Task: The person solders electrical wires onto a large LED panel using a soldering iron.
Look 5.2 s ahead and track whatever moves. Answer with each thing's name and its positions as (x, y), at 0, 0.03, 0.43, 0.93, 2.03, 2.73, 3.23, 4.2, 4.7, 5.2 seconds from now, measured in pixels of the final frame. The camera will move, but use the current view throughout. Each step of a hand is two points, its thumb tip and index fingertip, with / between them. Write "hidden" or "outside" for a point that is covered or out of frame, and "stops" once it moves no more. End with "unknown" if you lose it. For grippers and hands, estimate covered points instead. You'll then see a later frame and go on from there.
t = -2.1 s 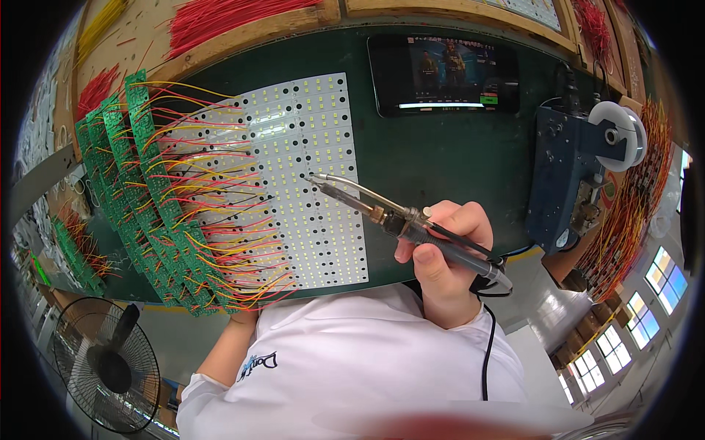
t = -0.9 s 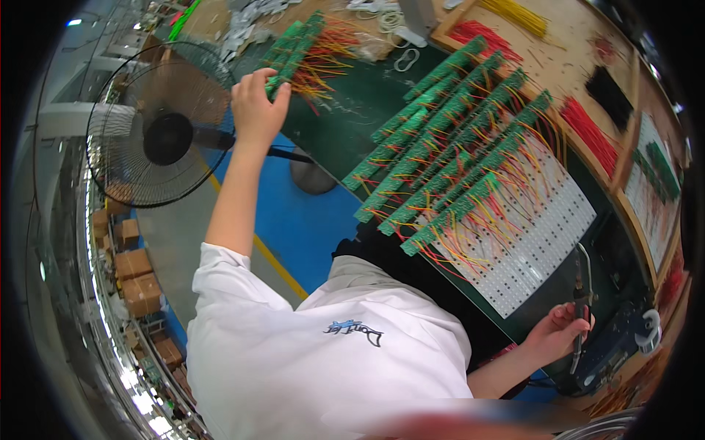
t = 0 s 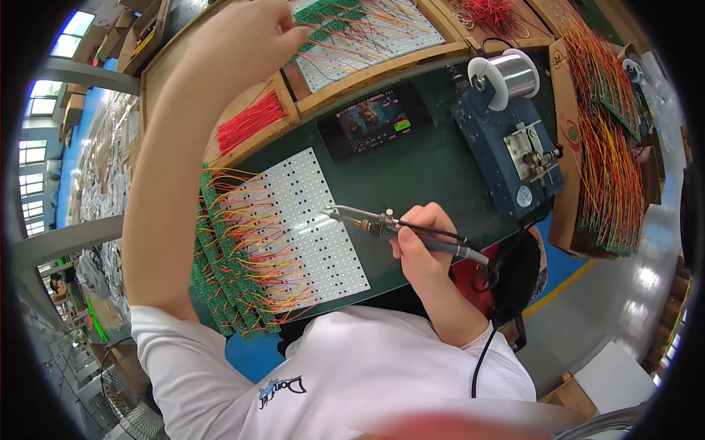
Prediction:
soldering iron with solder feed tube: (386, 229) (386, 229) (388, 237) (399, 236) (422, 230) (424, 230) (418, 229) (401, 83) (386, 120) (371, 155)
green circuit board strip with red and yellow wires: (323, 15) (323, 15) (336, 21) (190, 182) (217, 236) (236, 265) (229, 264) (228, 231) (238, 268) (243, 276)
left hand: (311, 27)/(283, 32) (322, 27)/(295, 28) (328, 27)/(319, 20) (169, 139)/(171, 134) (221, 214)/(209, 218) (236, 258)/(222, 260) (255, 174)/(248, 168) (274, 173)/(272, 169) (276, 167)/(276, 164) (278, 165)/(276, 160)
right hand: (402, 227)/(412, 234) (401, 228)/(411, 235) (400, 244)/(410, 242) (423, 240)/(427, 234) (442, 233)/(448, 234) (445, 234)/(450, 235) (437, 232)/(445, 233) (419, 94)/(411, 103) unknown

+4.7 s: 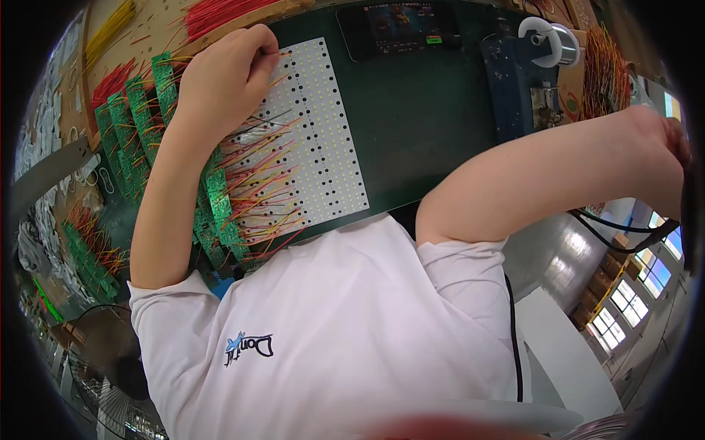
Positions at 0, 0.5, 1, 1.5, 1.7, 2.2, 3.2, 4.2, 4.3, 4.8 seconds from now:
soldering iron with solder feed tube: (458, 29) (430, 59) (401, 91) (380, 85) (375, 85) (369, 86) (383, 92) (371, 89) (373, 90) (394, 89)
green circuit board strip with red and yellow wires: (218, 192) (226, 195) (216, 214) (209, 189) (208, 179) (210, 175) hidden hidden hidden hidden
left hand: (268, 56)/(268, 52) (271, 54)/(266, 48) (264, 95)/(263, 89) (270, 85)/(272, 78) (274, 75)/(275, 67) (269, 77)/(269, 69) (269, 98)/(273, 86) (269, 98)/(276, 85) (269, 98)/(276, 85) (237, 98)/(235, 88)

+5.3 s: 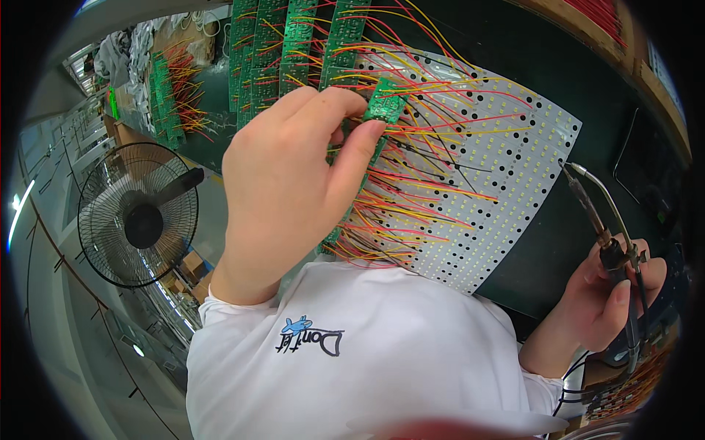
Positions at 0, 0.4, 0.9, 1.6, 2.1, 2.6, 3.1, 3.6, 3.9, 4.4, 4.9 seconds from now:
soldering iron with solder feed tube: (613, 254) (612, 249) (612, 250) (614, 256) (613, 255) (613, 252) (590, 236) (589, 227) (588, 221) (587, 222) (592, 227)
green circuit board strip with red and yellow wires: (366, 165) (346, 180) (339, 167) (330, 193) (319, 188) (310, 238) (339, 119) (363, 39) stops
left hand: (358, 126)/(346, 114) (354, 138)/(346, 125) (335, 103)/(326, 89) (386, 84)/(385, 70) (367, 68)/(381, 62) (389, 79)/(424, 80) (445, 85)/(468, 89) (454, 97)/(473, 96) (485, 97)/(509, 98) (490, 102)/(514, 101) (476, 102)/(499, 100)
right hand: (622, 288)/(630, 274) (620, 286)/(623, 279) (619, 288)/(625, 269) (620, 290)/(624, 277) (623, 289)/(622, 283) (622, 294)/(627, 276) (603, 270)/(618, 259) (597, 263)/(619, 241) (596, 262)/(619, 241) (594, 254)/(616, 244) (602, 262)/(619, 246)

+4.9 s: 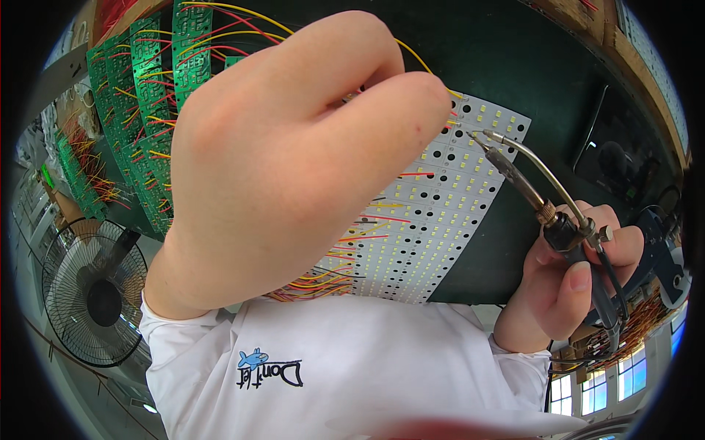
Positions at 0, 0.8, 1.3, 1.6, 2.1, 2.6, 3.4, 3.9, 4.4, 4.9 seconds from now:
soldering iron with solder feed tube: (562, 232) (551, 240) (550, 237) (561, 246) (567, 247) (576, 253) (571, 255) (574, 265) (574, 260) (575, 258)
green circuit board strip with red and yellow wires: (233, 62) (234, 66) (234, 65) (236, 64) (249, 188) (246, 244) (260, 220) (267, 232) stops
left hand: (398, 114)/(431, 110) (387, 143)/(436, 125) (391, 142)/(440, 123) (388, 135)/(429, 122) (219, 168)/(206, 163) (215, 210)/(209, 201) (251, 138)/(238, 127) (259, 124)/(252, 112) (230, 131)/(235, 118) (331, 122)/(339, 101)
right hand: (578, 276)/(595, 246) (564, 284)/(588, 251) (558, 281)/(589, 249) (573, 292)/(596, 259) (580, 286)/(594, 262) (587, 287)/(602, 265) (579, 291)/(596, 271) (586, 308)/(600, 276) (584, 302)/(600, 269) (590, 301)/(599, 272)

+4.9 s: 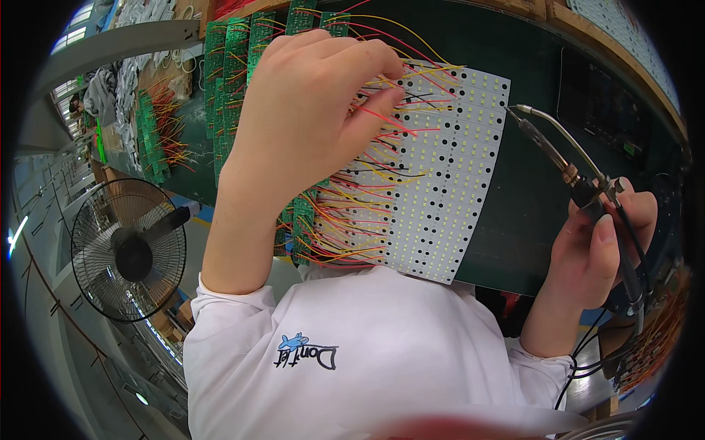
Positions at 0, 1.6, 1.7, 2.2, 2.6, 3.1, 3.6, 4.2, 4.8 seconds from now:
soldering iron with solder feed tube: (585, 192) (567, 179) (569, 179) (573, 181) (573, 183) (573, 188) (570, 182) (569, 185) (579, 196)
left hand: (387, 89)/(393, 73) (425, 99)/(440, 89) (428, 102)/(441, 92) (431, 102)/(447, 91) (443, 123)/(442, 104) (441, 113)/(439, 103) (444, 114)/(447, 101) (442, 116)/(444, 101) (342, 130)/(343, 110)
right hand: (608, 222)/(614, 210) (578, 199)/(605, 188) (581, 197)/(607, 186) (582, 199)/(608, 190) (595, 205)/(609, 184) (592, 212)/(610, 190) (578, 203)/(606, 186) (589, 210)/(606, 189) (596, 219)/(605, 213)

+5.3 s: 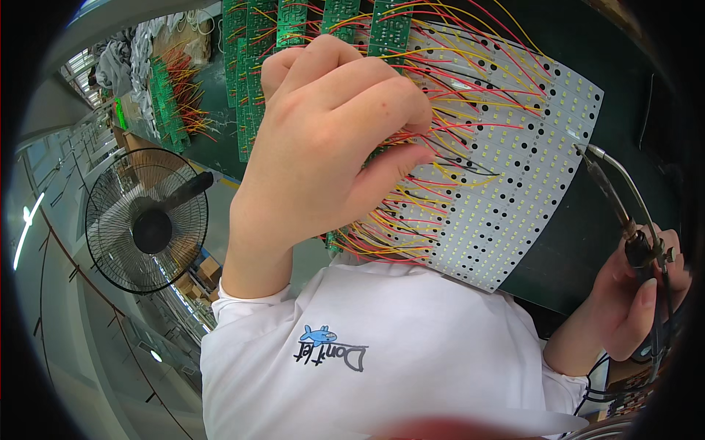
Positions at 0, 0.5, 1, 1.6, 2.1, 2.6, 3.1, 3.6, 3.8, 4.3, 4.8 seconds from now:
soldering iron with solder feed tube: (639, 251) (642, 253) (641, 251) (641, 245) (644, 249) (643, 247) (636, 241) (633, 235) (627, 231) (621, 225) (622, 224)
left hand: (406, 143)/(402, 122) (392, 117)/(395, 97) (401, 106)/(402, 94) (408, 127)/(392, 110) (419, 128)/(412, 114) (469, 135)/(486, 137) (513, 134)/(517, 129) (506, 120)/(516, 111) (508, 117)/(516, 111) (513, 120)/(520, 111) (519, 116)/(528, 110)
right hand: (644, 297)/(657, 266) (646, 301)/(655, 281) (646, 298)/(650, 287) (649, 293)/(654, 267) (652, 294)/(660, 280) (653, 289)/(663, 274) (648, 277)/(660, 259) (646, 266)/(662, 249) (633, 264)/(657, 245) (632, 265)/(652, 238) (631, 266)/(652, 241)

